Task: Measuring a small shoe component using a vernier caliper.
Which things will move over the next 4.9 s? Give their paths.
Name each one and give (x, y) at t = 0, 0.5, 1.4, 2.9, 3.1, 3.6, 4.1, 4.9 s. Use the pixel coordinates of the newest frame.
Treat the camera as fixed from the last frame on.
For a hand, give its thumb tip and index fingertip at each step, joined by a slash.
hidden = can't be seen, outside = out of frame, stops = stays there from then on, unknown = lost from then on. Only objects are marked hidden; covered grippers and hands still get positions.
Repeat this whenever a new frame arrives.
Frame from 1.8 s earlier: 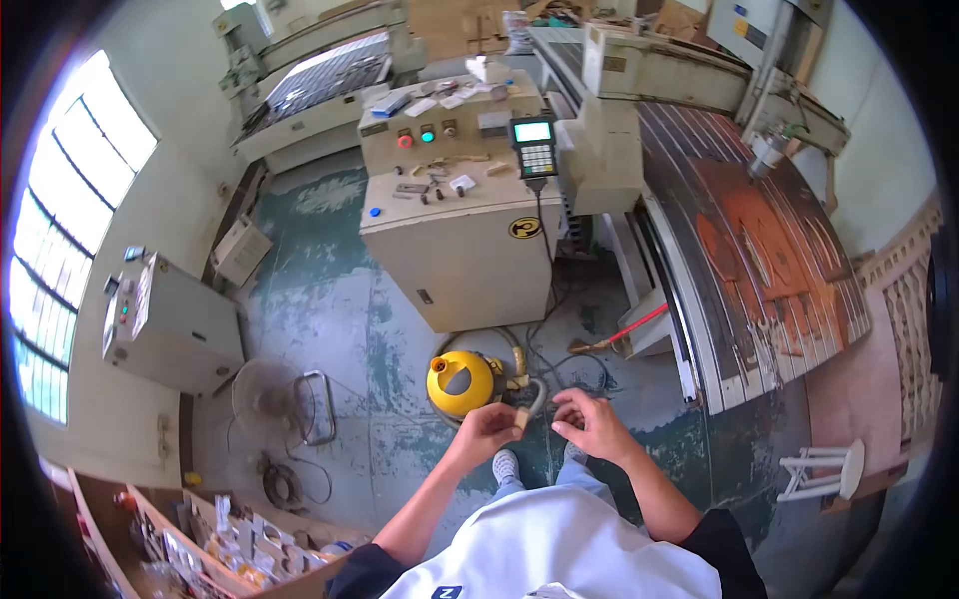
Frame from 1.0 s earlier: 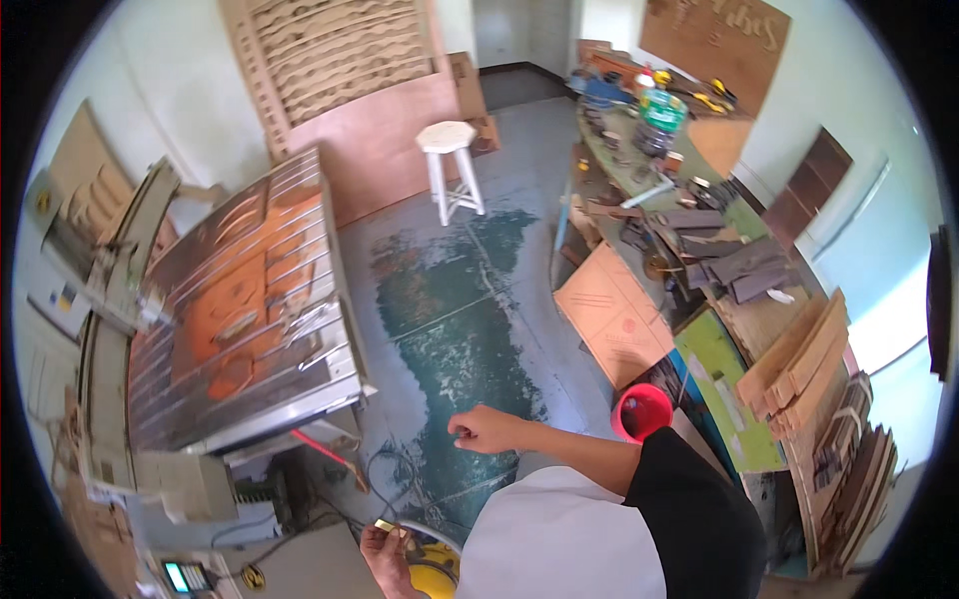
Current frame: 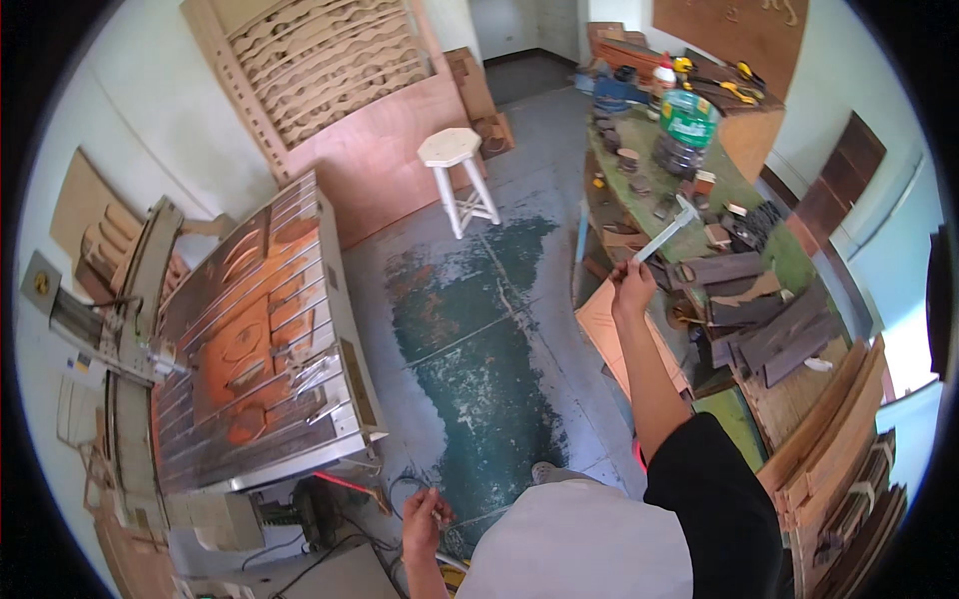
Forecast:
small engraved brass block: (435, 514) (407, 574) outside outside outside outside stops
steel vernier caliper: (662, 237) (395, 441) outside outside outside outside stops
left hand: (433, 490)/(437, 504) (334, 492)/(343, 475) outside outside outside outside stops
right hand: (632, 258)/(626, 261) (484, 428)/(489, 439) outside outside outside outside stops

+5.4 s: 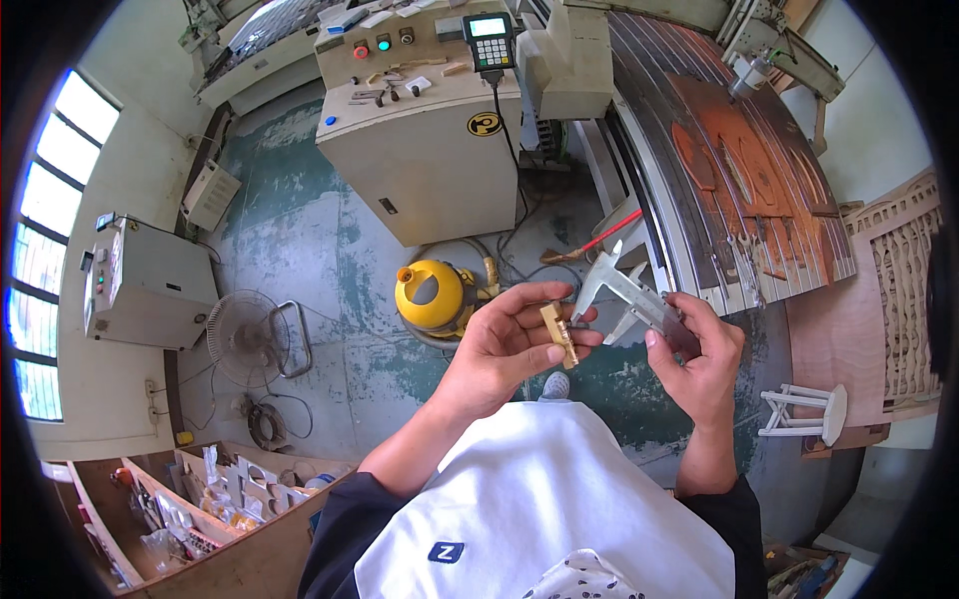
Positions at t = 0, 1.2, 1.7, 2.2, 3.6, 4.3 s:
left hand: (562, 353)/(568, 286) (559, 351)/(569, 291) (557, 345)/(567, 282) (561, 346)/(569, 288) (568, 343)/(551, 295) (567, 353)/(547, 303)

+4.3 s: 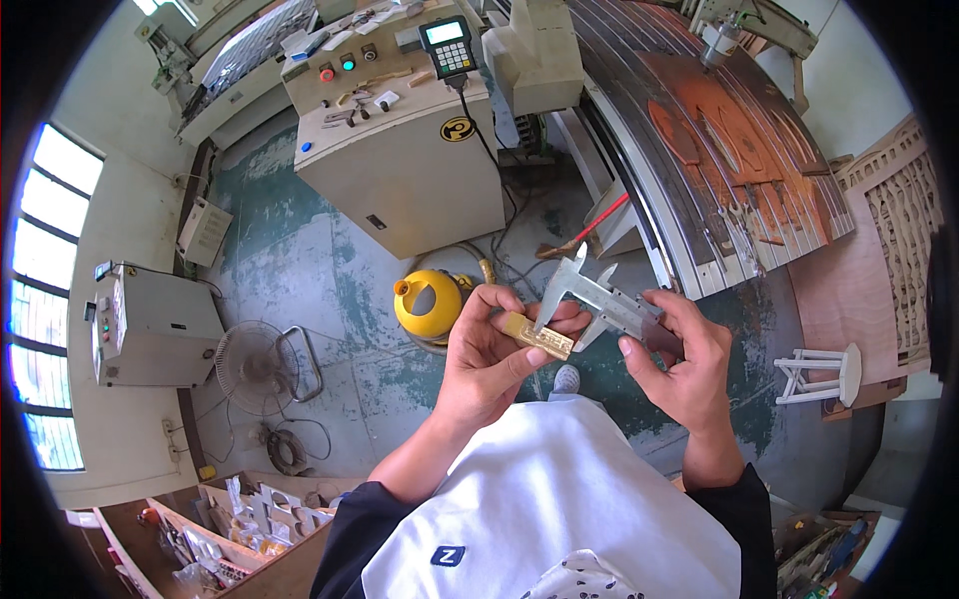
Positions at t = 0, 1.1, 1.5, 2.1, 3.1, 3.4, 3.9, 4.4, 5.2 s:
small engraved brass block: (536, 335) (540, 344) (546, 346) (545, 346) (537, 338) (532, 335) (516, 334) stops
left hand: (546, 356)/(520, 307) (547, 361)/(525, 319) (551, 360)/(530, 319) (551, 361)/(532, 315) (543, 354)/(524, 307) (537, 352)/(515, 311) (520, 351)/(498, 308) (510, 349)/(484, 309) (516, 354)/(492, 313)
right hand: (628, 343)/(651, 297) (630, 346)/(655, 296) (632, 348)/(657, 294) (637, 353)/(660, 319) (634, 349)/(653, 306) (632, 347)/(651, 306) (629, 353)/(660, 311) (636, 350)/(661, 307) (624, 337)/(641, 302)

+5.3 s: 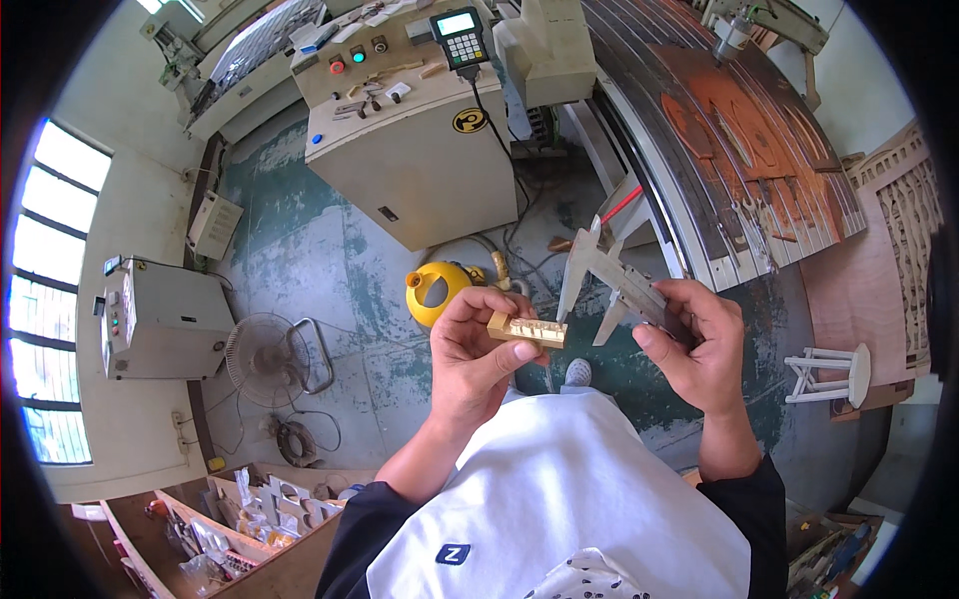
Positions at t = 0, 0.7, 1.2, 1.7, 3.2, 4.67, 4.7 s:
small engraved brass block: (527, 329) (537, 332) stops
left hand: (530, 352)/(506, 312) (541, 352)/(523, 276) (543, 354)/(523, 304) (542, 348)/(524, 302) (538, 346)/(520, 302) (540, 345)/(511, 316) (539, 345)/(511, 316)
right hand: (636, 331)/(654, 296) (628, 334)/(650, 301) (633, 337)/(655, 298) (635, 335)/(658, 305) (645, 335)/(667, 298) (649, 324)/(666, 279) (649, 324)/(666, 279)

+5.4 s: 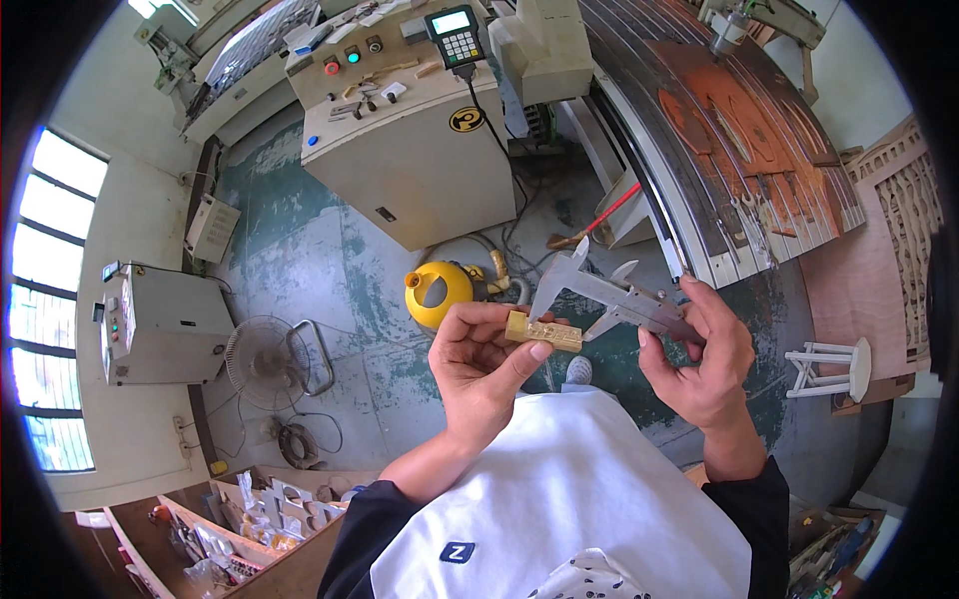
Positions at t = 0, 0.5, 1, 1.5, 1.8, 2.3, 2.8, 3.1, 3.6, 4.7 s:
small engraved brass block: (544, 332) (544, 334) (542, 334) (536, 335) (529, 331) stops
steel vernier caliper: (619, 297) (615, 299) (612, 300) (607, 302) (599, 301) (593, 300) (594, 298) stops
left hand: (540, 346)/(508, 317) (542, 349)/(510, 320) (538, 350)/(506, 323) (532, 350)/(498, 324) (524, 348)/(489, 320) stops
right hand: (647, 331)/(684, 276) (646, 333)/(682, 275) (646, 326)/(684, 271) (644, 332)/(677, 275) (643, 327)/(671, 269) (637, 327)/(648, 282) (637, 326)/(650, 278) (633, 324)/(649, 275) stops

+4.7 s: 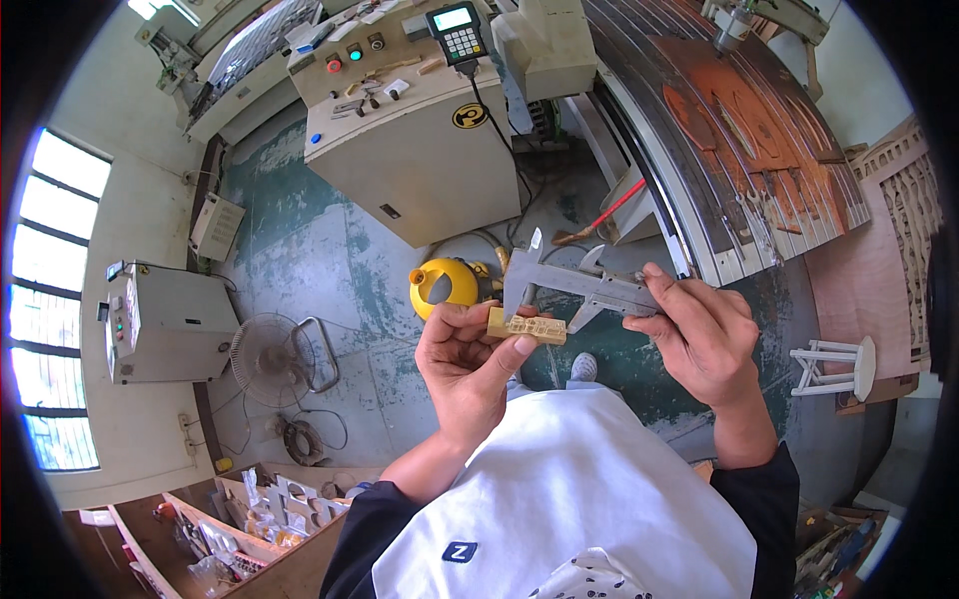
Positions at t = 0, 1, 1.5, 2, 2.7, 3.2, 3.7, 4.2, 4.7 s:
steel vernier caliper: (596, 288) (594, 275) (588, 271) (590, 274) (594, 276) (593, 277) (590, 274) stops
right hand: (634, 315)/(653, 269) (631, 314)/(641, 259) (633, 307)/(639, 253) (638, 311)/(646, 256) (643, 310)/(647, 257) (640, 311)/(646, 257) (641, 309)/(645, 255) (642, 310)/(645, 257) (638, 305)/(642, 249)

